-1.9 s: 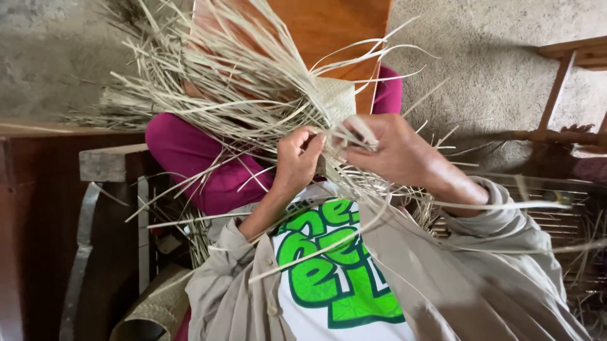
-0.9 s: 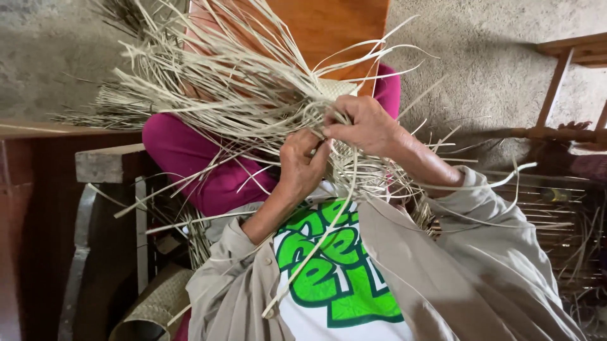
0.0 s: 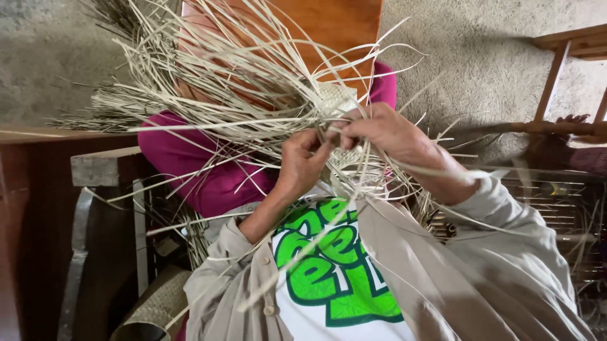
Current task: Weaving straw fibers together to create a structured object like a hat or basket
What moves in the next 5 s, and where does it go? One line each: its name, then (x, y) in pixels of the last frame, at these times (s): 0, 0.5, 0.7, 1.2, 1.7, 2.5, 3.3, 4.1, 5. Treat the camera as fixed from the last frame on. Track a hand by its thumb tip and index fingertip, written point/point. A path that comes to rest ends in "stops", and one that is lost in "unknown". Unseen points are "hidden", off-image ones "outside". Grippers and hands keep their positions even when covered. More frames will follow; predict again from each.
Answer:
partly woven straw piece with loose strands: (330, 117) (325, 116) (325, 116) (323, 118) (317, 110) (328, 113) (316, 116) (316, 115) (300, 109)
left hand: (333, 143)/(328, 148) (323, 140)/(315, 149) (324, 136)/(318, 148) (313, 134)/(318, 141) (315, 119)/(310, 121) (327, 124)/(315, 113) (283, 137)/(288, 150) (292, 134)/(286, 153) (300, 118)/(291, 120)
right hand: (340, 128)/(333, 134) (330, 128)/(334, 125) (325, 133)/(333, 125) (338, 174)/(345, 171) (306, 181)/(303, 130) (340, 158)/(356, 125) (337, 155)/(348, 164) (336, 156)/(344, 166) (296, 124)/(289, 115)

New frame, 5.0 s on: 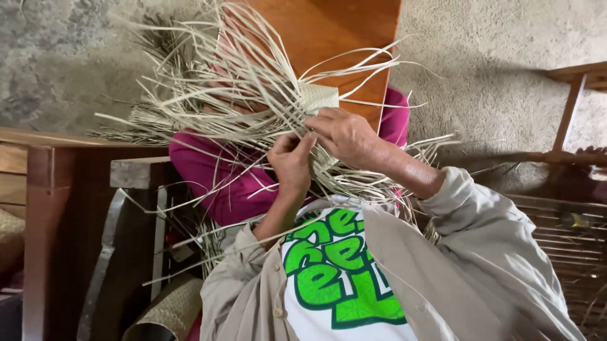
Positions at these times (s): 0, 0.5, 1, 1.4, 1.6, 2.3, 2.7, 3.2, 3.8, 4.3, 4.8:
partly woven straw piece with loose strands: (316, 123) (314, 118) (319, 123) (318, 125) (317, 126) (316, 129) (317, 129) (321, 129) (327, 130) (330, 127) (332, 132)
left hand: (316, 132)/(308, 133) (310, 134)/(307, 135) (319, 129)/(315, 132) (336, 244)/(333, 239) (301, 143)/(295, 145) (311, 157)/(311, 155) (316, 153)/(312, 154) (311, 149)/(313, 152) (318, 144)/(317, 143) (330, 153)/(329, 148) (335, 154)/(330, 152)
right hand: (312, 136)/(306, 128) (298, 142)/(296, 137) (310, 144)/(323, 135) (324, 147)/(335, 145) (325, 147)/(334, 144) (310, 155)/(312, 151) (298, 150)/(302, 143) (301, 134)/(304, 135) (329, 148)/(326, 143) (334, 161)/(341, 155) (329, 140)/(315, 131)

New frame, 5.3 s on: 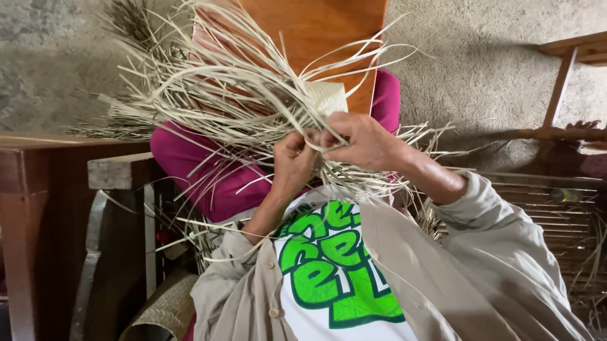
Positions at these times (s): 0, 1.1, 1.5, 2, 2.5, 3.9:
right hand: (322, 159)/(323, 150) (331, 135)/(335, 129) (326, 152)/(336, 148) (323, 152)/(333, 144) (338, 153)/(351, 145) (314, 125)/(321, 119)

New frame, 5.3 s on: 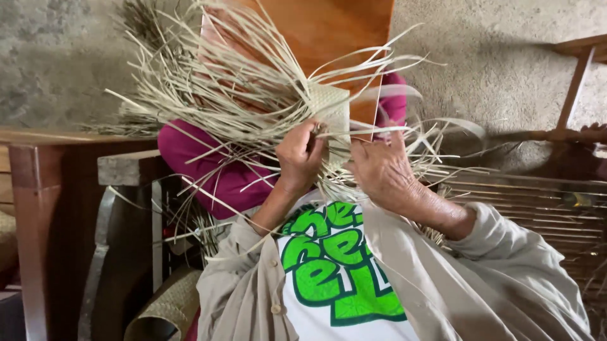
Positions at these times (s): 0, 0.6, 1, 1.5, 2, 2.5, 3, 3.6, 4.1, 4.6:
partly woven straw piece with loose strands: (329, 121) (318, 126) (320, 122) (312, 104) (306, 98) (312, 103) (320, 98) stops
left hand: (325, 130)/(318, 124) (244, 125)/(245, 135) (313, 136)/(304, 148) (303, 126)/(295, 125) (306, 117)/(295, 115) (306, 109)/(304, 115) (320, 166)/(315, 175) (310, 133)/(308, 132) (313, 133)/(314, 126) (311, 127)/(309, 120)
right hand: (346, 165)/(353, 149) (339, 164)/(348, 170) (339, 159)/(343, 179) (321, 151)/(329, 143) (302, 123)/(304, 112) (249, 282)/(230, 289) (319, 128)/(325, 125) (324, 136)/(327, 135) (297, 125)/(304, 119) (300, 116)/(306, 114)

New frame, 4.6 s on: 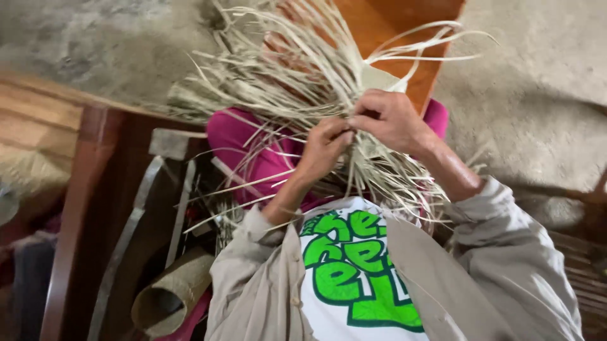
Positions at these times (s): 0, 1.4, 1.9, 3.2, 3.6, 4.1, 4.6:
partly woven straw piece with loose strands: (372, 109) (388, 111) (384, 113) (391, 117) stops
left hand: (353, 135)/(352, 128) (379, 139)/(378, 135) (370, 137)/(372, 135) (381, 138)/(380, 137) (371, 144)/(369, 146) (376, 135)/(377, 138) (383, 146)/(380, 147)
right hand: (347, 121)/(353, 120) (387, 136)/(383, 140) (362, 135)/(362, 126) (390, 144)/(385, 142) (385, 135)/(382, 127) (373, 164)/(383, 162) (388, 149)/(396, 159)

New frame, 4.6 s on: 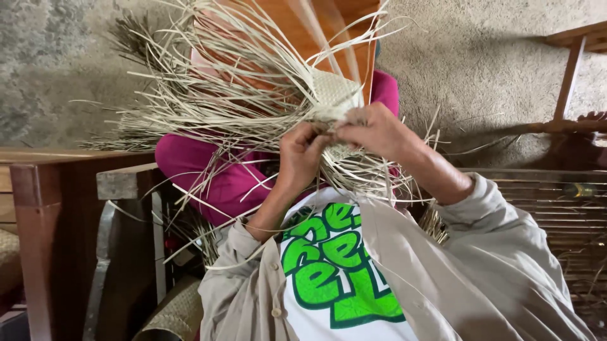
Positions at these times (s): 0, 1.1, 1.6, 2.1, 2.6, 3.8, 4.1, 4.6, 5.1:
partly woven straw piece with loose strands: (334, 110) (326, 110) (321, 107) (318, 109) (317, 112) (311, 121) (315, 96) (321, 108) (329, 114)
left hand: (333, 136)/(330, 138) (307, 111)/(309, 118) (253, 92)/(249, 98) (316, 119)/(312, 131) (303, 120)/(293, 120) (304, 117)/(303, 125) (314, 115)/(311, 117) (312, 110)/(314, 130) (338, 205)/(331, 214)
right hand: (336, 139)/(348, 146) (339, 150)/(349, 152) (335, 142)/(343, 145) (331, 140)/(345, 146) (298, 108)/(298, 106) (298, 127)/(305, 122) (234, 171)/(243, 168) (258, 195)/(246, 180) (342, 131)/(344, 126)

